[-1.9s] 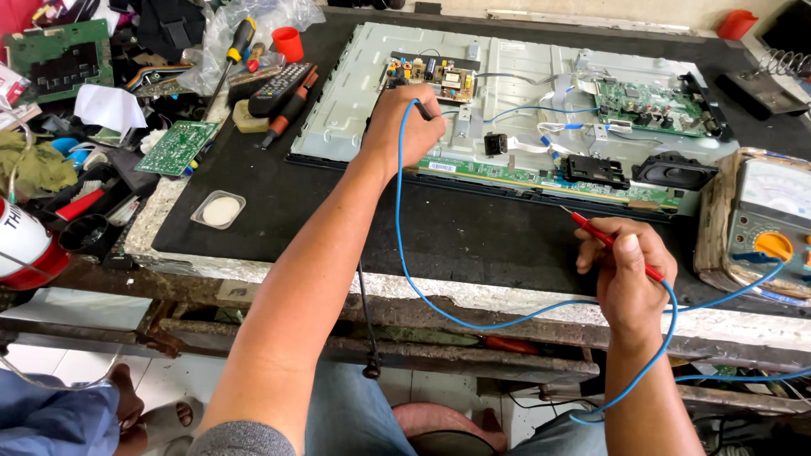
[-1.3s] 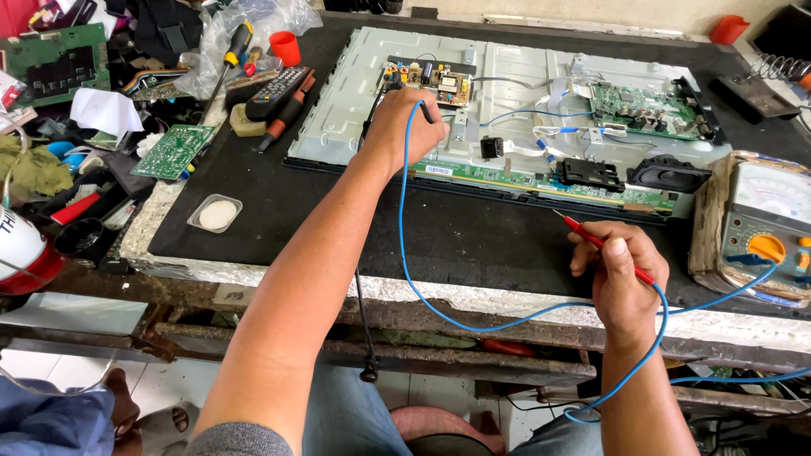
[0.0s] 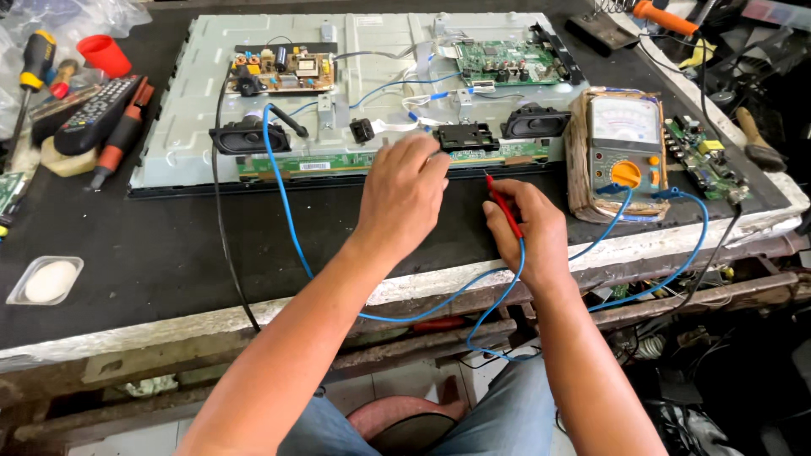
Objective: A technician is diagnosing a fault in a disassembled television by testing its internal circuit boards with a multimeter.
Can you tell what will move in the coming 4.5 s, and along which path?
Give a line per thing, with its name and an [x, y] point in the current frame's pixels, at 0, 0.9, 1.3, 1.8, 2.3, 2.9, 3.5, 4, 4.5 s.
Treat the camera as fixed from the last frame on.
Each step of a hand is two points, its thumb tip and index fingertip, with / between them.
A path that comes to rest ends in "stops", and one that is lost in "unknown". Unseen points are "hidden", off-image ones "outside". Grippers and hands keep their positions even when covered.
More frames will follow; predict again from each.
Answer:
red multimeter probe with blue lead: [504, 208] [488, 196] [485, 194] [485, 193] [483, 192] [486, 192] [486, 196] [483, 197] [492, 198]
left hand: [441, 178]/[443, 163] [442, 146]/[441, 128] stops
right hand: [489, 205]/[494, 184] [474, 200]/[472, 172] [469, 200]/[467, 171] [468, 200]/[467, 170] [469, 200]/[467, 169] [473, 202]/[470, 171] [472, 202]/[470, 174] stops

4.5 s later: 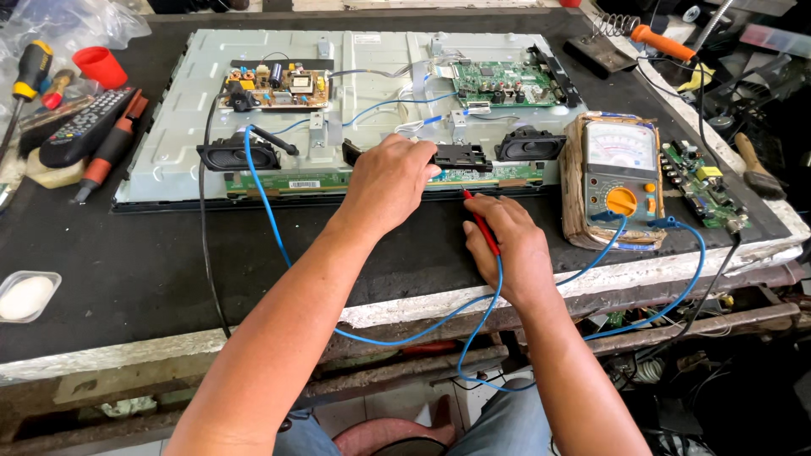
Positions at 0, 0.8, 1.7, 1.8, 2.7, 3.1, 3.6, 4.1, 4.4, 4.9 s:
red multimeter probe with blue lead: [482, 223] [481, 219] [501, 224] [511, 220] [497, 225] stops
right hand: [465, 226]/[463, 201] [468, 222]/[464, 196] [488, 226]/[487, 202] [495, 224]/[494, 200] [485, 234]/[486, 206] [484, 234]/[484, 205] [483, 232]/[481, 203] [485, 230]/[486, 200] stops

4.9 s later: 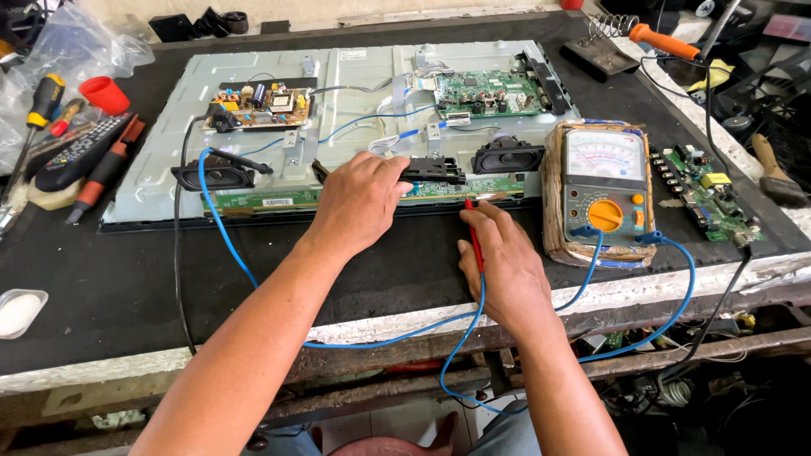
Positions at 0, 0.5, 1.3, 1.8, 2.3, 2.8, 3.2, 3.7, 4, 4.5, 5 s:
red multimeter probe with blue lead: [474, 237] [479, 235] [485, 233] [486, 232] [507, 219] [501, 220] [500, 220] [499, 219] [497, 219] [507, 225] [509, 225]
right hand: [461, 242]/[460, 213] [463, 243]/[469, 210] [470, 240]/[474, 207] [472, 239]/[477, 206] [498, 221]/[503, 197] [491, 223]/[495, 200] [490, 223]/[494, 199] [489, 224]/[494, 199] [490, 224]/[493, 198] [498, 225]/[502, 201] [498, 226]/[501, 202]

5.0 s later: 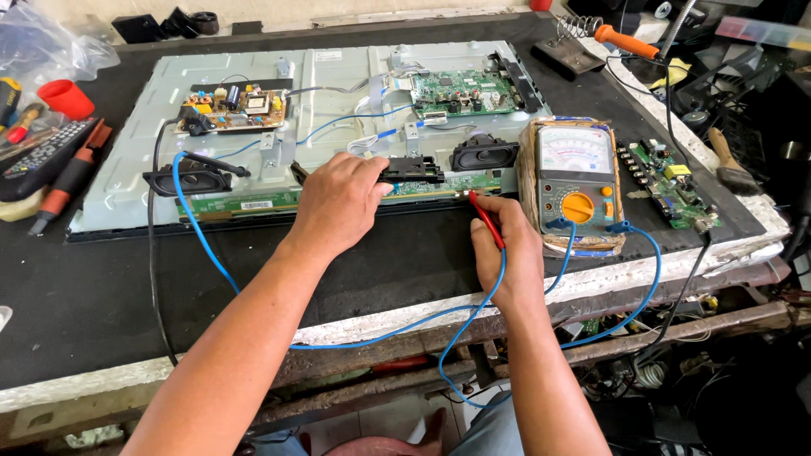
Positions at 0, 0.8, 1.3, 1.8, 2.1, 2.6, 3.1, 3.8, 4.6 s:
red multimeter probe with blue lead: [488, 220] [486, 220] [485, 220] [478, 221] [476, 219] [477, 220] [468, 227] [484, 222] [482, 219]
right hand: [478, 221]/[480, 197] [478, 222]/[476, 199] [478, 223]/[476, 200] [471, 225]/[469, 201] [470, 226]/[469, 202] [469, 225]/[469, 202] [458, 228]/[459, 205] [474, 223]/[474, 199] [474, 221]/[472, 197]

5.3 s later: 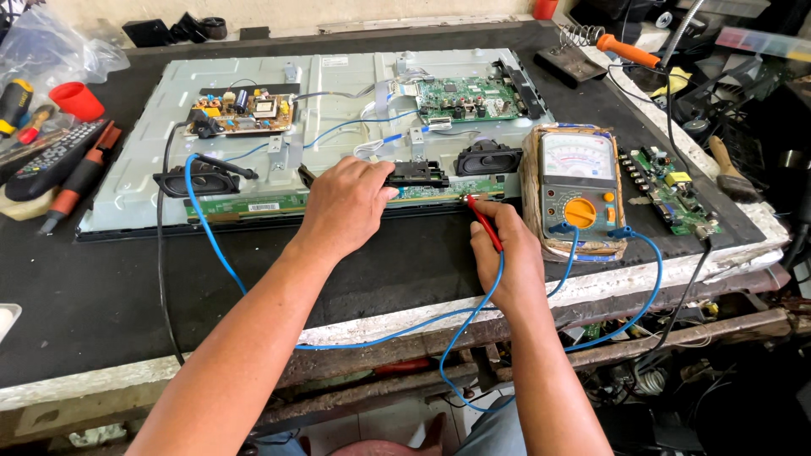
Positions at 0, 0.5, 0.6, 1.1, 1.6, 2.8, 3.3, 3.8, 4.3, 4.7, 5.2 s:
red multimeter probe with blue lead: [485, 223] [485, 223] [485, 223] [486, 229] [668, 221] [479, 227] [473, 224] stops
right hand: [477, 225]/[477, 203] [477, 227]/[477, 204] [476, 226]/[476, 203] [475, 235]/[479, 206] [614, 286]/[633, 207] [469, 220]/[463, 204] [461, 220]/[457, 202] stops

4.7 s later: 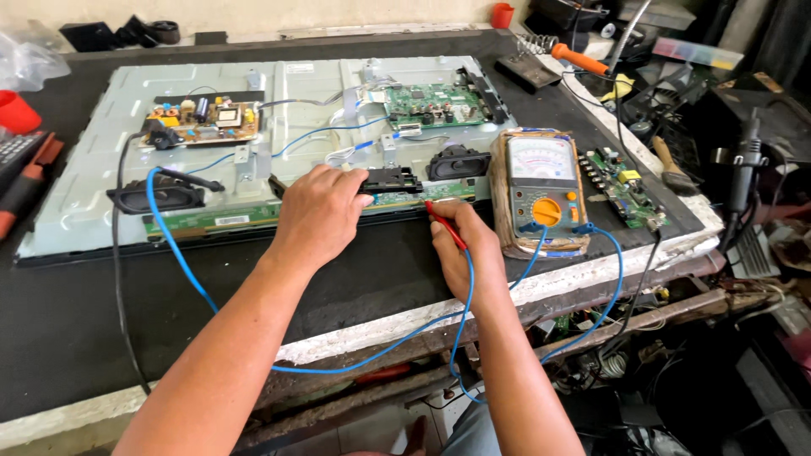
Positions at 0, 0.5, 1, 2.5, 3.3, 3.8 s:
red multimeter probe with blue lead: [447, 227] [446, 226] [444, 227] [619, 194] [610, 193] [606, 193]
right hand: [435, 225]/[432, 207] [436, 226]/[432, 208] [433, 227]/[430, 208] [578, 212]/[586, 191] [575, 217]/[588, 188] [573, 220]/[586, 191]

